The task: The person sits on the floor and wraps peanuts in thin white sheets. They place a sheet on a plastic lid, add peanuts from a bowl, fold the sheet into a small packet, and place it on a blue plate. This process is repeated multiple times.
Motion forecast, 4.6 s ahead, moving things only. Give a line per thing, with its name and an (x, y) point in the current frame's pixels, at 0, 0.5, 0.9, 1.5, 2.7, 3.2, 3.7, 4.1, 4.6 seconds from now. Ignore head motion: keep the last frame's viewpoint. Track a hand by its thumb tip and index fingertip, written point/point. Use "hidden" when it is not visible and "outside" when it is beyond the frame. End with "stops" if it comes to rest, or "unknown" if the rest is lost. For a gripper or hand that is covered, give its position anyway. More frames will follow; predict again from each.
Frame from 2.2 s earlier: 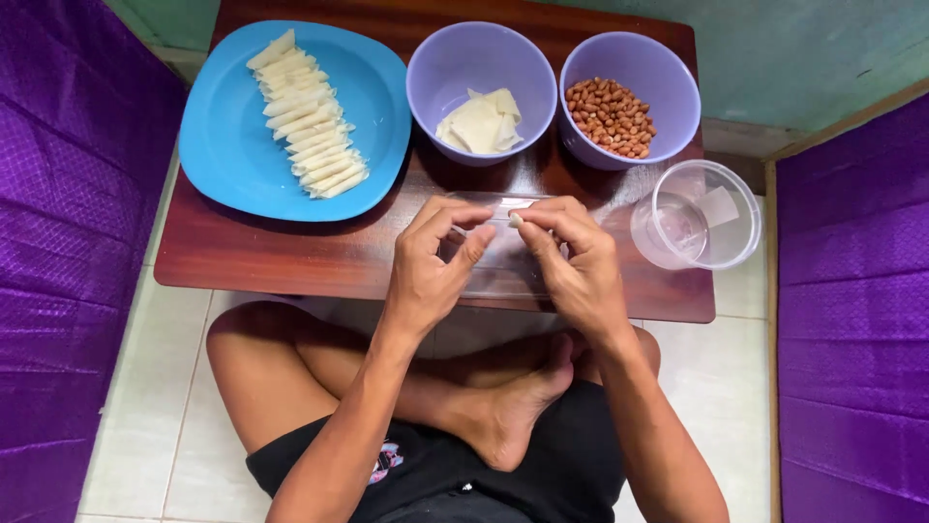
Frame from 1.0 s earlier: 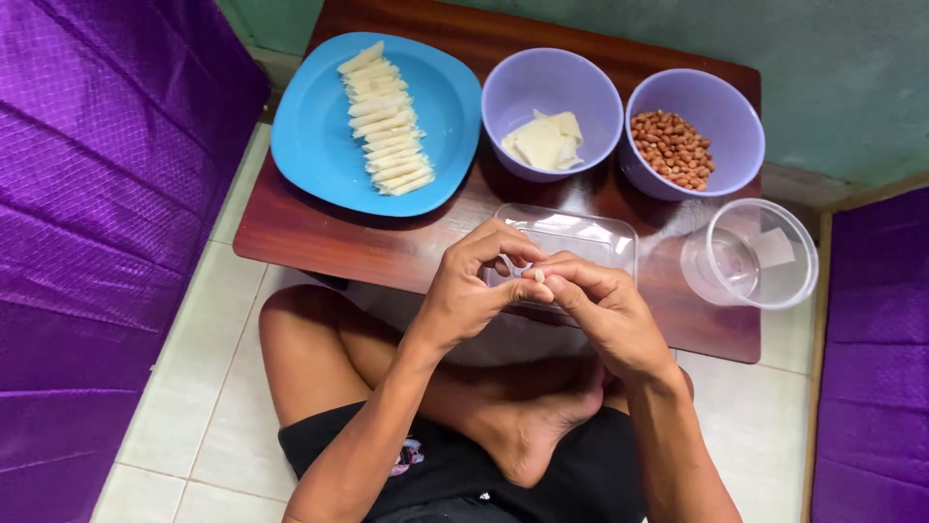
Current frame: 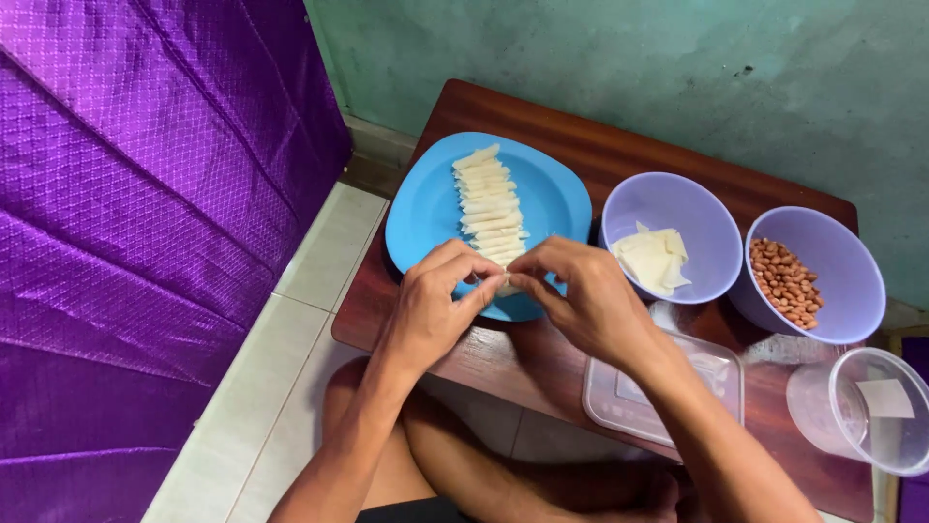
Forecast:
small rolled white wrapper packet: (507, 276) (486, 177) (485, 185) (496, 211) stops
left hand: (504, 277)/(501, 277) (473, 179)/(479, 171) (474, 181)/(479, 179) (552, 265)/(566, 247) (653, 399)/(635, 335) (643, 393)/(633, 340) (696, 434)/(704, 419) outside/(741, 473) (717, 480)/(747, 417)
right hand: (516, 284)/(513, 279) (510, 180)/(507, 174) (506, 189)/(500, 187) (672, 268)/(664, 248) (740, 403)/(744, 367) (732, 416)/(752, 375) (789, 469)/(763, 442) (826, 505)/(810, 413) (703, 447)/(721, 407)

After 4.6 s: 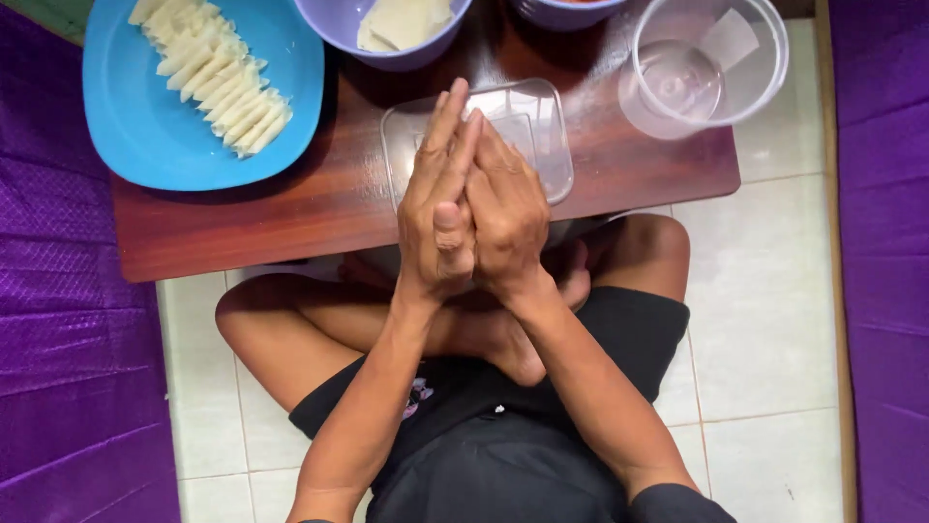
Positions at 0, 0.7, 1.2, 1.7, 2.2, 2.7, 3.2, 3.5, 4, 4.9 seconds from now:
thin white triangular wrapper sheet: hidden hidden hidden outside outside (514, 76) (514, 107) (507, 99) (498, 99) (514, 111)
left hand: (448, 204)/(487, 119) (517, 186)/(499, 62) (477, 111)/(498, 85) outside outside (489, 65)/(501, 57) (488, 103)/(487, 107) (485, 98)/(496, 92) (496, 124)/(493, 63) (493, 122)/(499, 104)
right hand: (462, 179)/(462, 123) (494, 195)/(476, 94) (486, 171)/(479, 133) outside outside (548, 53)/(521, 42) (535, 97)/(546, 46) (536, 103)/(555, 45) (523, 106)/(540, 62) (515, 122)/(525, 82)

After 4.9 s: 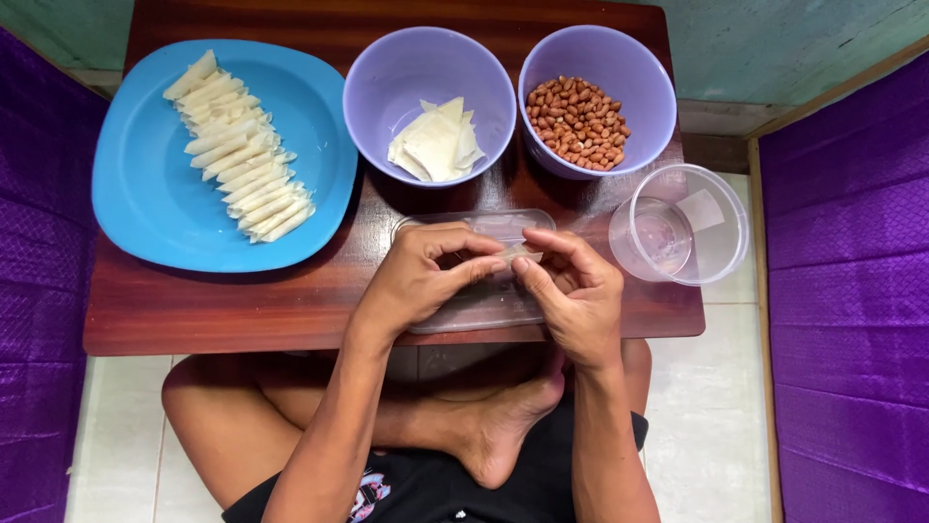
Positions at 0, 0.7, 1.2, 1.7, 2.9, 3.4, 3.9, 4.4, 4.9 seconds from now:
thin white triangular wrapper sheet: (515, 256) (512, 247) (497, 269) (485, 252) (474, 274) stops
left hand: (499, 268)/(505, 254) (486, 256)/(494, 240) (432, 273)/(441, 256) (448, 284)/(450, 250) (451, 268)/(462, 252) (529, 130)/(535, 114) (522, 129)/(541, 101) stops
right hand: (515, 265)/(526, 233) (513, 264)/(522, 254) (507, 272)/(497, 267) (497, 266)/(490, 237) (510, 295)/(509, 274) (582, 138)/(570, 126) (578, 123)/(567, 114) (607, 101)/(594, 114) (602, 112)/(591, 116)

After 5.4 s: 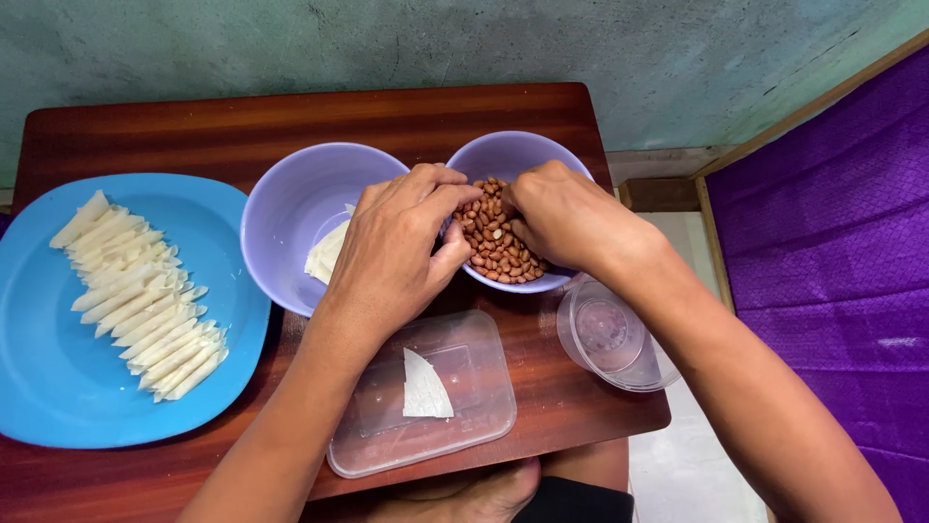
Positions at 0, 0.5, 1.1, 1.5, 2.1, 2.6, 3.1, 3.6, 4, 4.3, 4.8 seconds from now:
pinch of peanuts: hidden (519, 272) (423, 435) (425, 434) hidden hidden hidden hidden hidden hidden hidden
left hand: (457, 229)/(473, 198) (467, 231)/(471, 200) (422, 440)/(420, 431) (417, 436)/(415, 432) (419, 433)/(420, 426) (417, 428)/(414, 421) (416, 432)/(415, 415) (417, 424)/(414, 419) (418, 421)/(413, 414) (417, 415)/(411, 410) (413, 413)/(407, 408)
right hand: (514, 229)/(528, 221) (541, 287)/(528, 263) (430, 434)/(425, 428) (433, 434)/(428, 424) (433, 426)/(430, 420) (427, 429)/(426, 425) (426, 420)/(423, 414) (426, 423)/(424, 417) (425, 424)/(421, 413) (427, 416)/(423, 413) (419, 416)/(416, 411)

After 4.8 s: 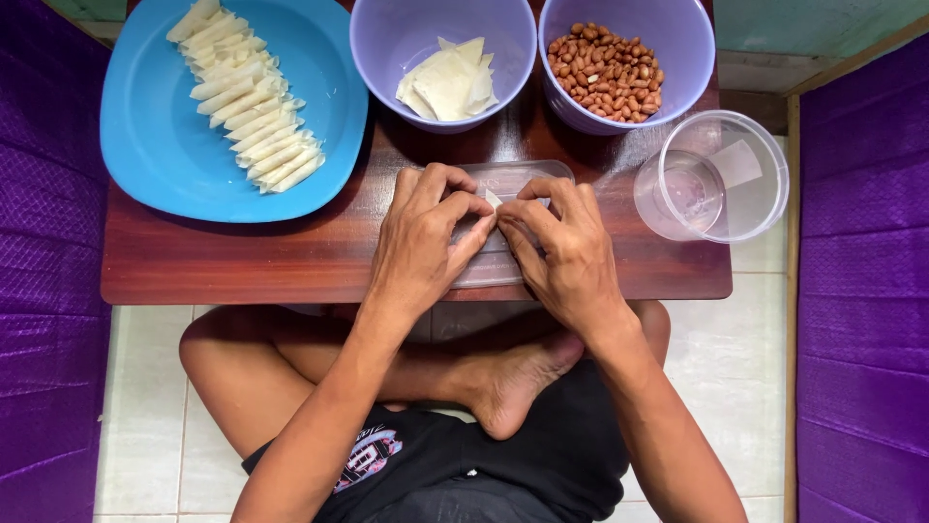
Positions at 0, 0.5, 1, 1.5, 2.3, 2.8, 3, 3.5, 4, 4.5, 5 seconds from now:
thin white triangular wrapper sheet: (493, 205) (487, 199) (478, 194) (501, 225) (488, 242) (516, 225) (610, 211) (645, 208) (588, 216) (386, 241) (263, 224)
left hand: (490, 219)/(485, 216) (485, 218)/(483, 210) (461, 187)/(468, 171) (496, 237)/(502, 213) (497, 257)/(489, 244) (525, 246)/(510, 241) (614, 233)/(601, 223) (651, 217)/(641, 214) (598, 228)/(589, 215) (413, 254)/(389, 219) (273, 225)/(262, 210)
right hand: (498, 216)/(497, 210) (496, 207)/(495, 208) (490, 193)/(488, 189) (509, 225)/(493, 231) (501, 248)/(497, 244) (649, 214)/(673, 178) (660, 219)/(675, 207) (686, 226)/(688, 204) (599, 235)/(595, 223) (401, 250)/(377, 255) (279, 228)/(269, 221)

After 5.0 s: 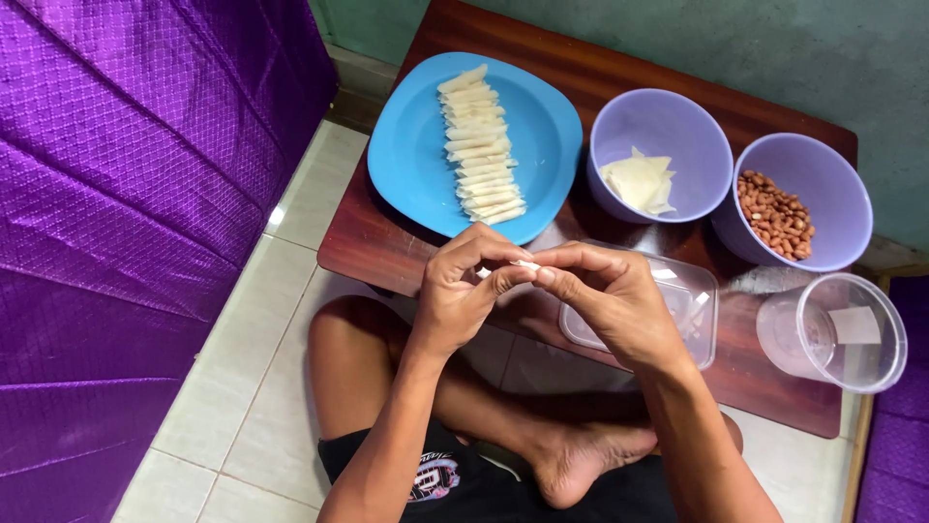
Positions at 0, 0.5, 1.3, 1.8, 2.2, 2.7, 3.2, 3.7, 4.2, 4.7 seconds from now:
thin white triangular wrapper sheet: (525, 267) (519, 167) (503, 134) (493, 150) (488, 154) (487, 152) (487, 149) (484, 149) (491, 137) (491, 137)
left hand: (538, 272)/(531, 257) (454, 125)/(439, 112) (463, 124)/(458, 109) (467, 148)/(464, 112) (472, 161)/(474, 149) (478, 157)/(477, 136) (478, 153)/(475, 125) (471, 177)/(476, 139) (477, 135)/(478, 137) (478, 134)/(478, 112)
right hand: (537, 275)/(525, 266) (525, 173)/(523, 163) (516, 141)/(508, 139) (509, 153)/(505, 150) (508, 164)/(503, 162) (510, 163)/(504, 163) (506, 162)/(500, 164) (504, 161)/(499, 164) (517, 147)/(503, 121) (520, 134)/(499, 105)

